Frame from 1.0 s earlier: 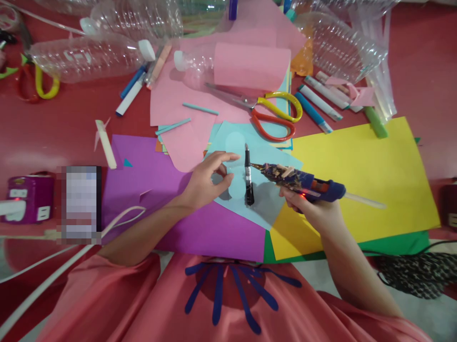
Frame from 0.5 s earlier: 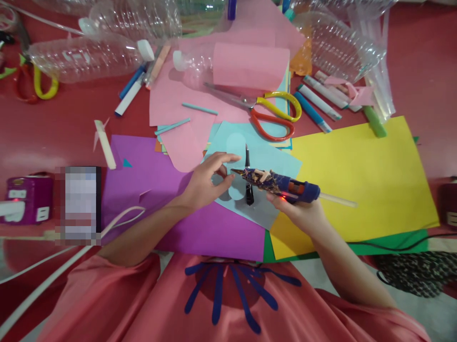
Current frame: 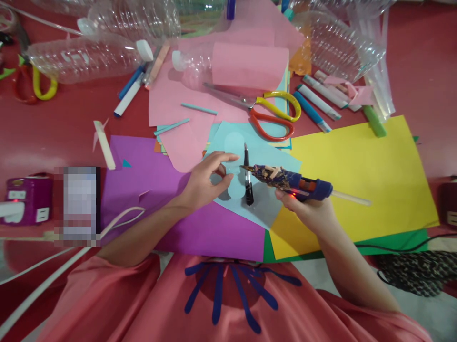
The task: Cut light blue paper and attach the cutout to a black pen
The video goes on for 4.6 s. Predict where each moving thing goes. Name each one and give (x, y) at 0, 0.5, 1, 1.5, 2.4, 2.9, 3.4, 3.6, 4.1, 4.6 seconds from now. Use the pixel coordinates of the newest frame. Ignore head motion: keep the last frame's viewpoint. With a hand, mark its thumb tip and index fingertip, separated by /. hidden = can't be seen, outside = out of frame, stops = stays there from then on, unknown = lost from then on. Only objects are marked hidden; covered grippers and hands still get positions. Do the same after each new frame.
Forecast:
blue hot glue gun: (291, 182) (281, 185) (299, 179) (345, 171) (355, 173) stops
light blue oval paper cutout: (236, 165) (236, 165) (236, 165) (234, 164) (232, 161) (229, 155) (228, 154) (232, 158) (234, 162) (236, 165)
left hand: (229, 174)/(239, 161) (230, 174)/(240, 161) (229, 174)/(238, 161) (228, 172)/(235, 158) (230, 169)/(232, 155) (230, 169)/(231, 149) (227, 167)/(229, 147) (230, 171)/(235, 153) (231, 172)/(238, 156) (232, 173)/(240, 158)
right hand: (275, 192)/(281, 197) (263, 193)/(268, 198) (282, 189)/(287, 193) (337, 178)/(350, 172) (255, 176)/(262, 188) (235, 175)/(244, 183) (236, 176)/(241, 180) (235, 174)/(246, 184) stops

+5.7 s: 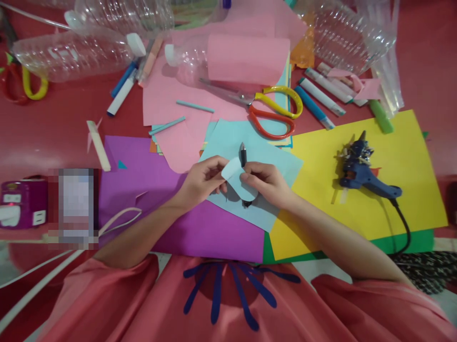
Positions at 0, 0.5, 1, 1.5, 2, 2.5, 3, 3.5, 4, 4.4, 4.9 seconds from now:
light blue oval paper cutout: (237, 178) (241, 188) (231, 177) (227, 173) (229, 175) (234, 178) stops
left hand: (241, 173)/(228, 176) (239, 178)/(232, 181) (228, 165)/(221, 173) (225, 162)/(217, 169) (226, 165)/(220, 173) (230, 172)/(225, 177) (231, 178)/(229, 183) (233, 176)/(229, 182) (237, 174)/(229, 181) (237, 174)/(229, 180) (233, 173)/(228, 180)
right hand: (236, 174)/(252, 186) (237, 178)/(252, 189) (238, 175)/(239, 181) (230, 180)/(243, 185) (231, 178)/(242, 185) (232, 180)/(245, 183) (235, 176)/(238, 179) (235, 175)/(237, 178) (234, 175)/(237, 179) (236, 172)/(238, 176) (253, 157)/(255, 173)

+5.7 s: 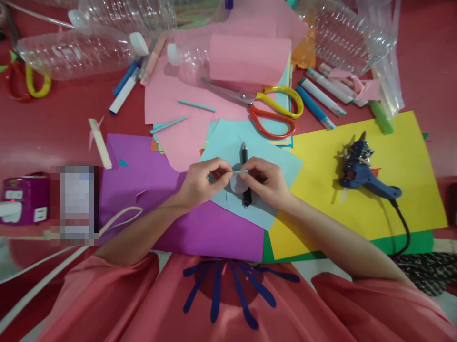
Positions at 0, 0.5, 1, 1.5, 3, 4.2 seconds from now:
light blue oval paper cutout: (238, 180) (238, 178) (244, 174) (238, 177) (237, 177) (239, 169)
left hand: (230, 175)/(229, 180) (231, 172)/(227, 179) (224, 155)/(221, 165) (230, 165)/(229, 159) (234, 177)/(228, 185) (231, 175)/(235, 160)
right hand: (236, 174)/(237, 177) (236, 173)/(240, 177) (241, 165)/(248, 168) (236, 170)/(243, 173) (240, 174)/(239, 180) (238, 175)/(250, 186)

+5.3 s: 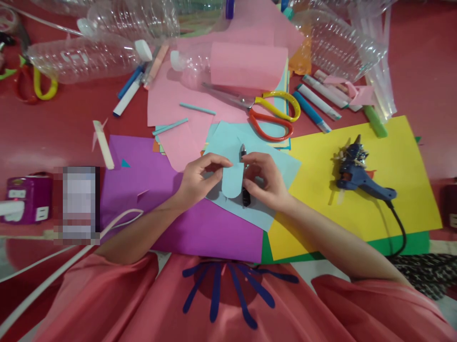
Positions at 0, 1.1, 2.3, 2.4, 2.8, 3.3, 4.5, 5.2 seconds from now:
light blue oval paper cutout: (233, 175) (236, 172) (239, 171) (239, 169) (237, 166) (239, 167) (232, 174) (227, 155)
left hand: (226, 169)/(230, 169) (240, 169)/(224, 178) (240, 174)/(227, 175) (238, 172)/(224, 175) (236, 167)/(220, 175) (236, 170)/(223, 179) (234, 175)/(224, 183) (228, 157)/(214, 150)
right hand: (241, 180)/(239, 166) (235, 174)/(245, 182) (235, 170)/(251, 176) (239, 166)/(249, 176) (235, 171)/(246, 178) (236, 168)/(250, 180) (234, 174)/(239, 178) (233, 175)/(246, 182)

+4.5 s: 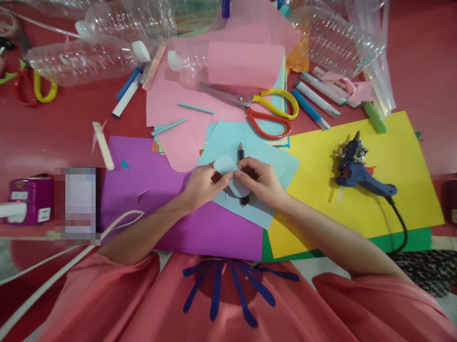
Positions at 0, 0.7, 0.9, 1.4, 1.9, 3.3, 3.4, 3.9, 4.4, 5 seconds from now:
light blue oval paper cutout: (231, 173) (225, 154) (228, 153) (237, 175) (236, 165) (237, 166) (237, 166) (236, 167) (236, 168) (238, 182)
left hand: (233, 174)/(223, 182) (226, 155)/(212, 149) (224, 158)/(207, 134) (238, 181)/(234, 167) (227, 165)/(233, 167) (238, 167)/(231, 160) (238, 167)/(231, 161) (238, 167)/(230, 162) (235, 166)/(227, 172) (236, 181)/(223, 189)
right hand: (233, 173)/(238, 177) (232, 174)/(244, 181) (232, 171)/(247, 179) (228, 200)/(254, 191) (243, 166)/(247, 168) (242, 160)/(249, 170) (243, 159)/(249, 170) (244, 158)/(250, 170) (246, 156)/(251, 169) (245, 159)/(246, 169)

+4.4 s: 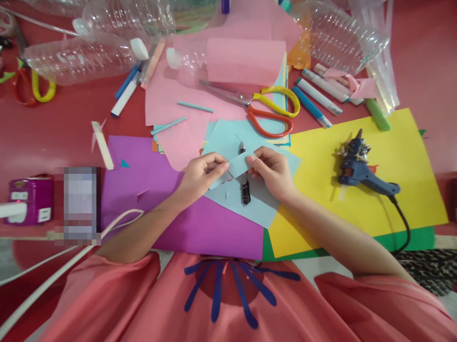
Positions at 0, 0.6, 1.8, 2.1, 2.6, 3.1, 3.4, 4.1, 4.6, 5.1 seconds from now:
light blue oval paper cutout: (236, 167) (239, 182) (234, 171) (234, 175) (233, 175) (231, 167) (226, 163) (235, 171) (237, 177) (244, 178)
black pen: (245, 181) (245, 181) (245, 181) (245, 181) (245, 181) (245, 181) (216, 189) (215, 153) stops
left hand: (236, 165)/(227, 171) (236, 180)/(223, 188) (234, 170)/(221, 182) (237, 174)/(224, 182) (234, 175)/(220, 183) (226, 167)/(216, 175) (218, 161)/(210, 171) (230, 171)/(224, 179) (228, 171)/(237, 171) (229, 174)/(243, 172)
right hand: (246, 155)/(251, 168) (245, 158)/(247, 168) (231, 172)/(248, 178) (233, 175)/(249, 182) (230, 175)/(246, 182) (239, 164)/(246, 172) (239, 168)/(239, 175) (232, 172)/(242, 178) (233, 168)/(238, 173) (239, 164)/(244, 174)

